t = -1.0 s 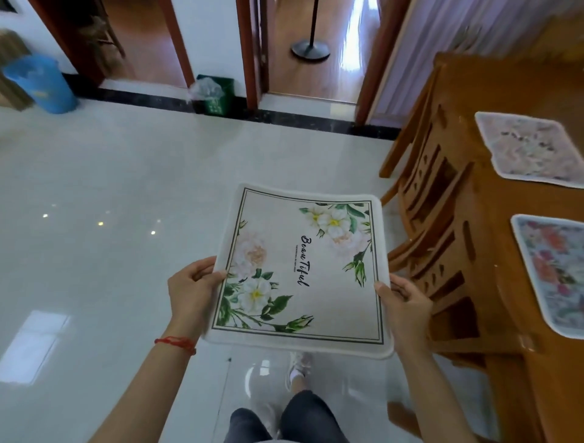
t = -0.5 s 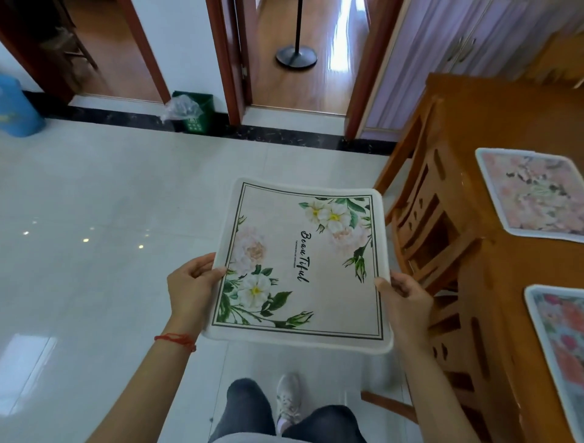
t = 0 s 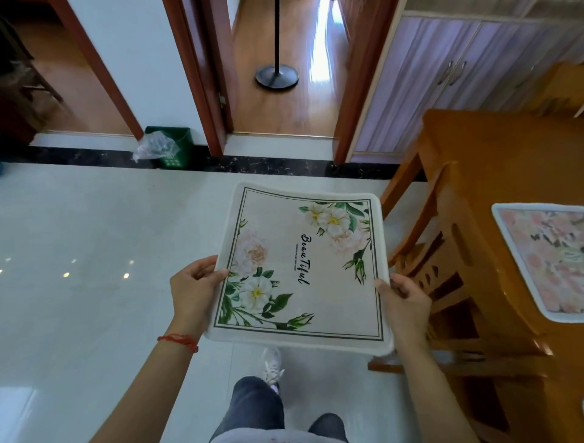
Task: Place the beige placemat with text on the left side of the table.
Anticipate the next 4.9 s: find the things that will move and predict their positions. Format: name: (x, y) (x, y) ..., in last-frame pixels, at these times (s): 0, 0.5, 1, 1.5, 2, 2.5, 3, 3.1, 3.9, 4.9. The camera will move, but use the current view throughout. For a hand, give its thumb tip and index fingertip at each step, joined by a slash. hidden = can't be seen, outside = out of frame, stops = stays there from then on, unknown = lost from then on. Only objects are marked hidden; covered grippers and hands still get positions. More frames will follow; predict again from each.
beige floral placemat with text: (300, 266) (309, 173) (335, 105) (348, 69) (372, 44) (423, 41) (456, 44) (462, 44) (515, 65) (580, 98)
left hand: (228, 269)/(222, 256) (251, 172)/(248, 164) (286, 102)/(284, 95) (309, 64)/(309, 57) (338, 34)/(340, 28) (393, 29)/(399, 20) (432, 29)/(439, 23) (440, 29)/(447, 24) (502, 49)/(514, 46) outside
right hand: (377, 279)/(379, 272) (368, 189)/(370, 183) (383, 120)/(386, 113) (389, 86)/(390, 82) (406, 66)/(408, 59) (451, 65)/(453, 63) (477, 68)/(480, 68) (480, 68)/(483, 68) (513, 89)/(520, 86) (551, 109)/(558, 111)

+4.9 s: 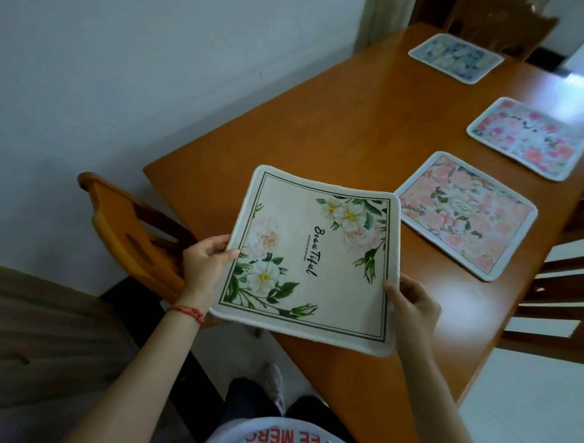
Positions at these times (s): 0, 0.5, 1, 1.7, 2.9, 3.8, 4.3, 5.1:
beige floral placemat with text: (312, 255) (308, 227) (285, 205) (277, 198) (259, 190) stops
left hand: (237, 252)/(233, 238) (244, 214)/(242, 203) (234, 185)/(235, 176) (237, 174)/(239, 167) (220, 167)/(220, 162) (220, 166)/(220, 161) (219, 168)/(220, 163) (217, 164)/(218, 159)
right hand: (386, 282)/(390, 273) (371, 257)/(376, 251) (334, 239)/(340, 235) (309, 234)/(315, 233) (285, 224)/(290, 224) (285, 225)/(290, 225) (285, 226)/(289, 225) (284, 222)/(288, 221)

